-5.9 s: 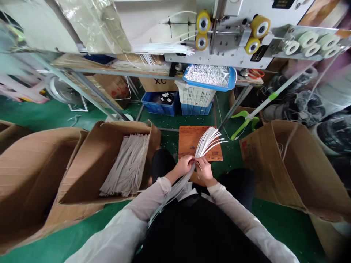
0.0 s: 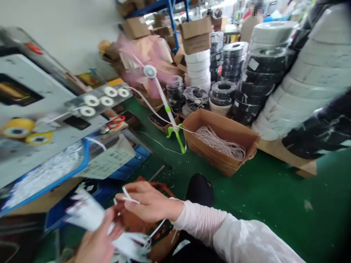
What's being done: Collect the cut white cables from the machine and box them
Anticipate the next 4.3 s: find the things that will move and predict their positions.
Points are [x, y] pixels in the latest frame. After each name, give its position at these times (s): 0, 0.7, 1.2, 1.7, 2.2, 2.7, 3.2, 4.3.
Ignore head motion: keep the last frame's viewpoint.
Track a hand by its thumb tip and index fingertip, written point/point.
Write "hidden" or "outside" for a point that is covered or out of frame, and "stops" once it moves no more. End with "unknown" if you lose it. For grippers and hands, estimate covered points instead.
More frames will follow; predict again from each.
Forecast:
large bundle of cut white cables: [110, 234] outside outside outside outside outside outside outside
right hand: [125, 203]/[116, 203] outside [99, 224]/[111, 219] [123, 211]/[129, 210] [127, 204]/[131, 203] [114, 212]/[126, 214] [131, 240]/[137, 242] outside

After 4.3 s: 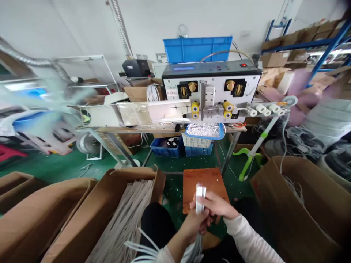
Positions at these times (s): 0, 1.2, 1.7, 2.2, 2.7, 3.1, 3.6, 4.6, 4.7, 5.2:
large bundle of cut white cables: [199, 226] [188, 207] [180, 207] [183, 210] [174, 198] [165, 201] [163, 206] [158, 218] [166, 211] [188, 219]
small bunch of cut white cables: [170, 121] [170, 121] [170, 121] [170, 121] [170, 121] [170, 121] [170, 121] [166, 170] [173, 169] [197, 211]
left hand: [209, 208]/[211, 216] [193, 204]/[199, 209] [188, 205]/[193, 210] [188, 211]/[193, 218] [180, 199]/[187, 205] [171, 196]/[180, 197] [169, 198]/[176, 197] [165, 193]/[173, 194] [173, 188]/[178, 193] [191, 194]/[200, 195]
right hand: [196, 198]/[192, 209] [208, 193]/[210, 198] [208, 193]/[209, 197] unknown

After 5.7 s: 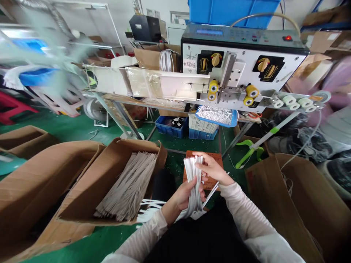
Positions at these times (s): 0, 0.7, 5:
left hand: [197, 176]/[206, 179] [203, 180]/[204, 184] unknown
right hand: [195, 164]/[193, 155] [199, 169]/[195, 164] [210, 168]/[210, 172]

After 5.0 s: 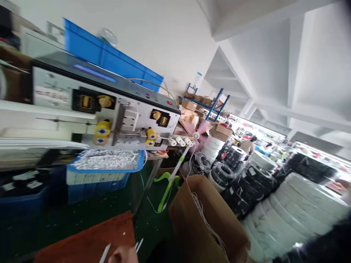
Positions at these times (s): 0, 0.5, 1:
right hand: [108, 256]/outside [115, 259]/outside [110, 262]/outside

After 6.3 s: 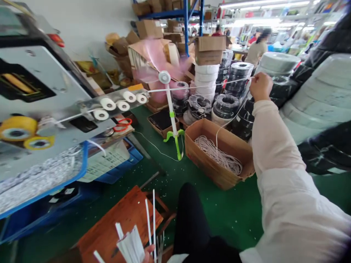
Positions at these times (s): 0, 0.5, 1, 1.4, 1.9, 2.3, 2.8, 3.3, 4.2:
long uncut white cable: [241, 84] [262, 102] [183, 153] hidden hidden hidden hidden hidden hidden
right hand: [254, 76]/[256, 80] [274, 98]/[273, 99] [204, 153]/[202, 150] [158, 204]/[159, 199] outside outside outside outside outside

